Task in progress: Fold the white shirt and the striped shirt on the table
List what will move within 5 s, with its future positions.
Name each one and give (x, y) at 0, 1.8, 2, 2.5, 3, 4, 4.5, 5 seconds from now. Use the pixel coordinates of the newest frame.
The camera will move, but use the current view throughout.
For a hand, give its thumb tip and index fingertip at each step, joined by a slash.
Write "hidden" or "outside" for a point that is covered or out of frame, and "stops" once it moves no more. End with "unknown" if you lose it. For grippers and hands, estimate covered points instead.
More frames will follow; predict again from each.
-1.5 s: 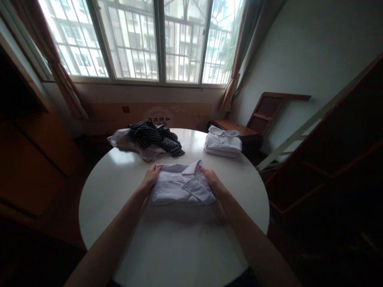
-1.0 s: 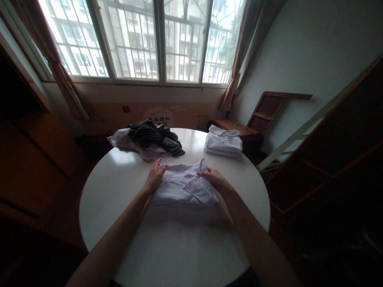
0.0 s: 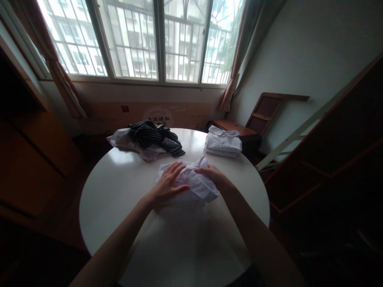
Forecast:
white collared shirt: (187, 183) (179, 185) (179, 186) (174, 195) stops
right hand: (194, 171)/(193, 169) (205, 165)/(203, 166) (204, 169)/(200, 174) (191, 175)/(190, 167) (189, 176)/(186, 170) (190, 172)/(188, 168) (195, 171)/(191, 170) (190, 173)/(196, 178)

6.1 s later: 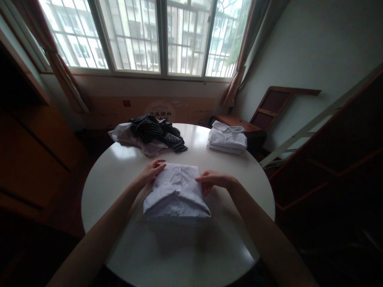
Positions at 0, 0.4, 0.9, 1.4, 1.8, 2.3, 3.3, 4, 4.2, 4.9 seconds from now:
white collared shirt: (177, 191) (176, 192) (174, 193) (176, 195) (177, 195) (179, 193) (186, 183) (191, 173) (193, 185) (189, 193)
left hand: (166, 166)/(166, 162) (167, 168)/(167, 162) (168, 166)/(168, 162) (172, 164)/(174, 156) (176, 181)/(179, 169) (181, 181)/(179, 169) (186, 207)/(199, 187) (174, 174)/(168, 172) (172, 172)/(165, 167) (170, 168)/(165, 162)
right hand: (195, 180)/(201, 191) (196, 190)/(198, 196) (197, 196)/(200, 203) (195, 162)/(191, 163) (177, 180)/(176, 168) (183, 178)/(186, 170) (201, 168)/(203, 171) (205, 163)/(204, 163) (211, 159)/(210, 167) (203, 163)/(201, 166)

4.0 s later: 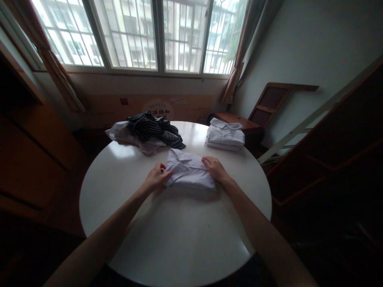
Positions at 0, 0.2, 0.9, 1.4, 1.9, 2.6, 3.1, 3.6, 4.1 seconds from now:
white collared shirt: (189, 171) (191, 182) (187, 190) (187, 191) (188, 193) stops
left hand: (172, 171)/(166, 170) (170, 169)/(164, 165) (169, 166)/(163, 160) (169, 165)/(168, 166) (168, 166)/(167, 165) (169, 168)/(174, 164) (170, 166)/(170, 166) stops
right hand: (203, 160)/(202, 160) (209, 156)/(208, 164) (201, 160)/(199, 163) (199, 163)/(198, 162) (199, 166)/(197, 161) (198, 164)/(195, 163) (198, 164)/(198, 164) stops

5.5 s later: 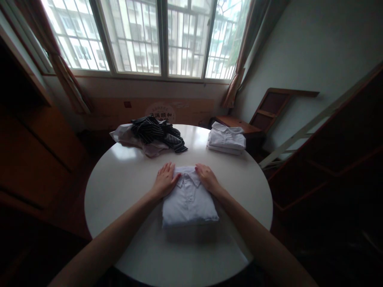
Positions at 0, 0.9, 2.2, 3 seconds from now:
white collared shirt: (189, 197) (189, 194) (188, 165) (187, 165)
right hand: (196, 168)/(194, 166) (202, 168)/(204, 164) (198, 166)/(195, 167) (195, 174)/(193, 170)

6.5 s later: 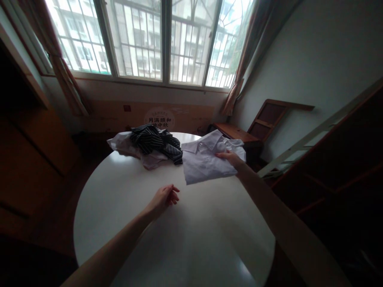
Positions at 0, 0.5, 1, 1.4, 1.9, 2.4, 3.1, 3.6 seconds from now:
dark striped shirt: (156, 142) (156, 142) (156, 142) (156, 142) (158, 143) (169, 153) (180, 167) (182, 188)
left hand: (175, 185)/(178, 192) (178, 187)/(180, 193) (178, 188)/(180, 193) (177, 186)/(180, 192) (172, 181)/(173, 185) (158, 179)/(159, 175) unknown

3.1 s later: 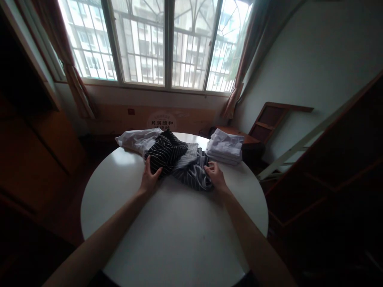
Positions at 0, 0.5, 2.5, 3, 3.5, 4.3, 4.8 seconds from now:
dark striped shirt: (178, 159) (180, 178) (197, 199) (190, 206) (178, 209) stops
right hand: (205, 166)/(206, 166) (188, 212)/(179, 212) unknown

